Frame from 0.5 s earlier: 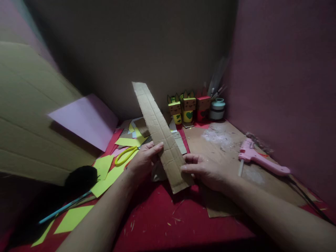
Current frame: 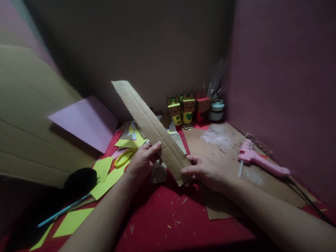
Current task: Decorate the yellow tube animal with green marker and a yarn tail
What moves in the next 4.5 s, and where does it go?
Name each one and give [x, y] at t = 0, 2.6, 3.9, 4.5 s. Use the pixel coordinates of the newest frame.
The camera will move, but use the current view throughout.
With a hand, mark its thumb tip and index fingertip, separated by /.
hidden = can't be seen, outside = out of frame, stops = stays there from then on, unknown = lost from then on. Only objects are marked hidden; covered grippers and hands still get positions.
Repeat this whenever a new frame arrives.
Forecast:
long corrugated cardboard strip: [152, 133] [166, 127] [178, 132] [173, 140]
scissors with red and yellow handles: [129, 155] [138, 152] hidden [128, 159]
left hand: [163, 143]/[166, 145] [138, 159]/[135, 151] unknown
right hand: [181, 175]/[174, 164] [187, 152]/[184, 148] [191, 146]/[185, 142] [188, 150]/[182, 147]

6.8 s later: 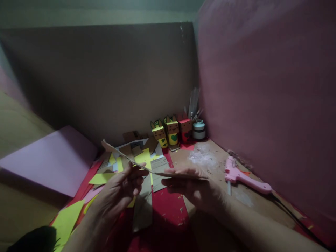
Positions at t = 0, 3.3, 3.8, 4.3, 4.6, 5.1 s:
long corrugated cardboard strip: [152, 172] [143, 131] [145, 134] [143, 137] [141, 138] [141, 132]
scissors with red and yellow handles: [92, 202] [105, 241] [106, 240] [111, 237] stops
right hand: [187, 179]/[178, 175] [133, 170]/[142, 155] [134, 172]/[143, 159] [132, 179]/[139, 166] [131, 182]/[138, 168] [129, 186]/[135, 173]

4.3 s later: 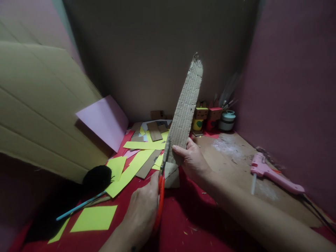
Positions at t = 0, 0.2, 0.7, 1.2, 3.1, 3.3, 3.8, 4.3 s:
long corrugated cardboard strip: [185, 113] [182, 114] [183, 109] [182, 114] [181, 110] [179, 118] [178, 120] [181, 116]
left hand: [160, 187]/[164, 180] [163, 182]/[166, 182] [162, 172]/[168, 188] [160, 174]/[165, 180] [163, 174]/[167, 180] [166, 178]/[166, 178] [166, 183]/[163, 168] [160, 186]/[155, 164]
right hand: [172, 147]/[176, 138] [171, 148]/[174, 139] [169, 151]/[172, 143] [169, 154]/[172, 146] [170, 138]/[174, 133] [170, 140]/[173, 135] [171, 141]/[173, 136] [175, 130]/[176, 132]

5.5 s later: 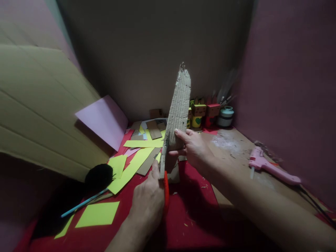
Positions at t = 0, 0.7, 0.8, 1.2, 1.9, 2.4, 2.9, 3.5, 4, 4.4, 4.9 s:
long corrugated cardboard strip: [177, 120] [176, 118] [177, 118] [176, 122] [176, 120] [175, 116] [181, 104] [193, 97] [184, 109] [184, 105] [180, 103]
scissors with red and yellow handles: [165, 178] [162, 174] [160, 173] [159, 172] [160, 171] [161, 165] [162, 158] [163, 165] [162, 168] stops
left hand: [157, 184]/[157, 162] [157, 184]/[156, 157] [156, 184]/[158, 158] [163, 183]/[163, 158] [157, 181]/[158, 160] [165, 169]/[166, 152] [161, 168]/[159, 146] [158, 171]/[159, 150] [158, 174]/[158, 150] [157, 178]/[162, 160] [159, 178]/[162, 154]
right hand: [174, 130]/[174, 132] [171, 136]/[170, 135] [172, 135]/[170, 135] [172, 136]/[173, 134] [174, 128]/[174, 129] [172, 126]/[172, 127] [177, 116]/[176, 116] [184, 109]/[181, 111] [177, 120]/[175, 122] [177, 118]/[174, 120] [175, 117]/[173, 119]

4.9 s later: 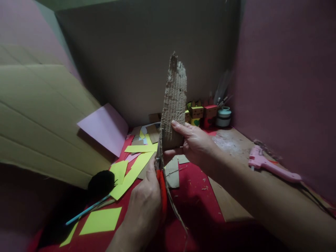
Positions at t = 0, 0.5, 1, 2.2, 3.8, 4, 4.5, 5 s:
long corrugated cardboard strip: [174, 109] [176, 108] [181, 97] [174, 122] [178, 130] [179, 130] [181, 133] [182, 134]
scissors with red and yellow handles: [160, 174] [158, 174] [164, 171] [166, 184] hidden [168, 189] stops
left hand: [159, 182]/[161, 158] [156, 182]/[159, 157] [158, 177]/[157, 156] [164, 190]/[162, 166] unknown
right hand: [171, 122]/[169, 124] [172, 120]/[170, 121] [181, 114]/[177, 117] [173, 138]/[168, 140] [175, 141]/[171, 141] [177, 141]/[173, 141] [179, 138]/[176, 139] [181, 140]/[179, 141]

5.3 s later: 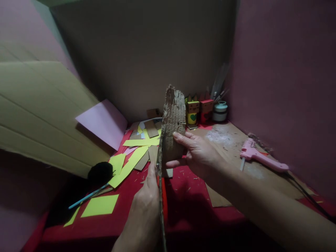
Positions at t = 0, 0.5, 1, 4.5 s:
long corrugated cardboard strip: [173, 126] [177, 132] [185, 134] [196, 161]
scissors with red and yellow handles: [161, 179] [160, 184] [167, 191] [172, 214]
left hand: [159, 188]/[156, 160] [167, 195]/[163, 166] [162, 196]/[156, 167] [179, 219]/[175, 191]
right hand: [173, 134]/[169, 134] [179, 133]/[177, 133] [182, 136]/[180, 137] [191, 145]/[188, 145]

